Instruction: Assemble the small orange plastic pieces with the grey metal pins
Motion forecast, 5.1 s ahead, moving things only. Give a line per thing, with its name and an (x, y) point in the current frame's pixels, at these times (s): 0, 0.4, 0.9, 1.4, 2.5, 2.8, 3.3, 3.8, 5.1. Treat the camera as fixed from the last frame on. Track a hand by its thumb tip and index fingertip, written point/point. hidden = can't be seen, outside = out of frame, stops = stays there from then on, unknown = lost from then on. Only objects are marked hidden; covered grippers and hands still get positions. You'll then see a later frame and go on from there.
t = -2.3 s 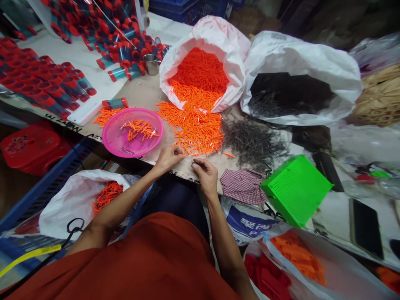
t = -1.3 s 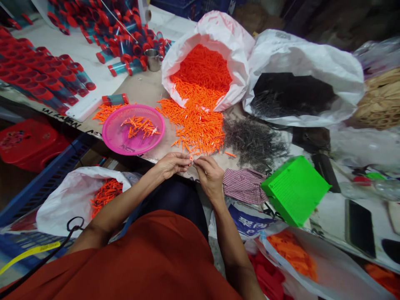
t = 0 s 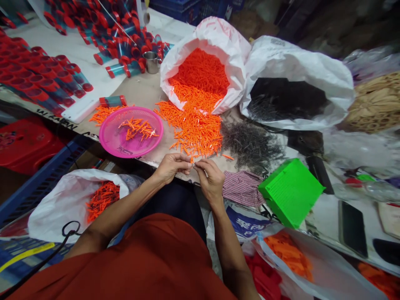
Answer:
left hand: (194, 165)/(190, 161) (195, 163)/(190, 160) (194, 163)/(190, 160) (194, 162)/(190, 159) (194, 162)/(191, 159) (193, 162)/(190, 160) (193, 162)/(190, 160) (192, 161)/(189, 158) (186, 156)/(183, 153)
right hand: (197, 166)/(193, 164) (197, 165)/(194, 163) (197, 165)/(193, 161) (196, 164)/(192, 162) (196, 162)/(195, 162) (195, 162)/(194, 161) (195, 161)/(196, 160) (194, 163)/(192, 161) (195, 158)/(195, 155)

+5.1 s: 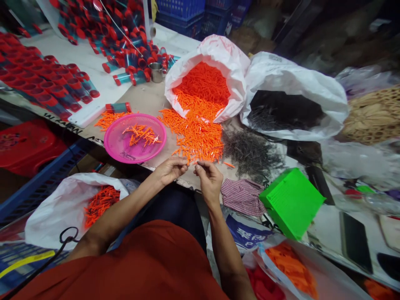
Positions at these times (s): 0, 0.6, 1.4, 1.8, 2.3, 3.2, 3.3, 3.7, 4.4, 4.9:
left hand: (188, 162)/(186, 159) (194, 168)/(190, 164) (194, 169)/(193, 167) (193, 169)/(191, 166) (191, 165)/(189, 165) stops
right hand: (197, 165)/(197, 162) (196, 168)/(191, 165) (195, 167)/(193, 168) (195, 167)/(194, 170) (192, 167)/(190, 168) stops

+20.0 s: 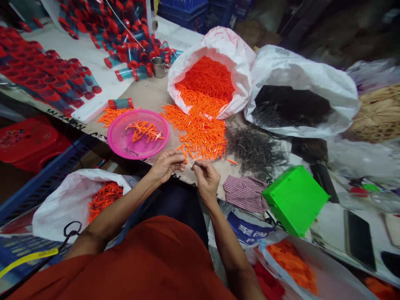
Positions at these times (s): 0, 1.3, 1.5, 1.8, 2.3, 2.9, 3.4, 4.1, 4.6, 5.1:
small orange plastic piece: (186, 158) (190, 164) (189, 163) (186, 159) (183, 156) (180, 160) (176, 162) (179, 159) (190, 154) hidden
small bunch of grey metal pins: (194, 165) (193, 164) (192, 163) (191, 160) (189, 160) (187, 164) (183, 166) (187, 165) (197, 156) (210, 143)
left hand: (186, 156)/(184, 157) (191, 162)/(188, 162) (189, 161)/(188, 161) (186, 158)/(184, 159) (181, 157)/(182, 156) (182, 161)/(180, 159) (180, 161)/(178, 160) (180, 159)/(183, 157) (187, 151)/(186, 151) (202, 133)/(201, 132)
right hand: (195, 166)/(193, 163) (191, 165)/(192, 164) (190, 164)/(191, 164) (191, 163)/(190, 159) (190, 164)/(190, 159) (188, 167)/(187, 163) (186, 170)/(182, 165) (188, 168)/(187, 164) (196, 157)/(196, 155) (209, 143)/(209, 141)

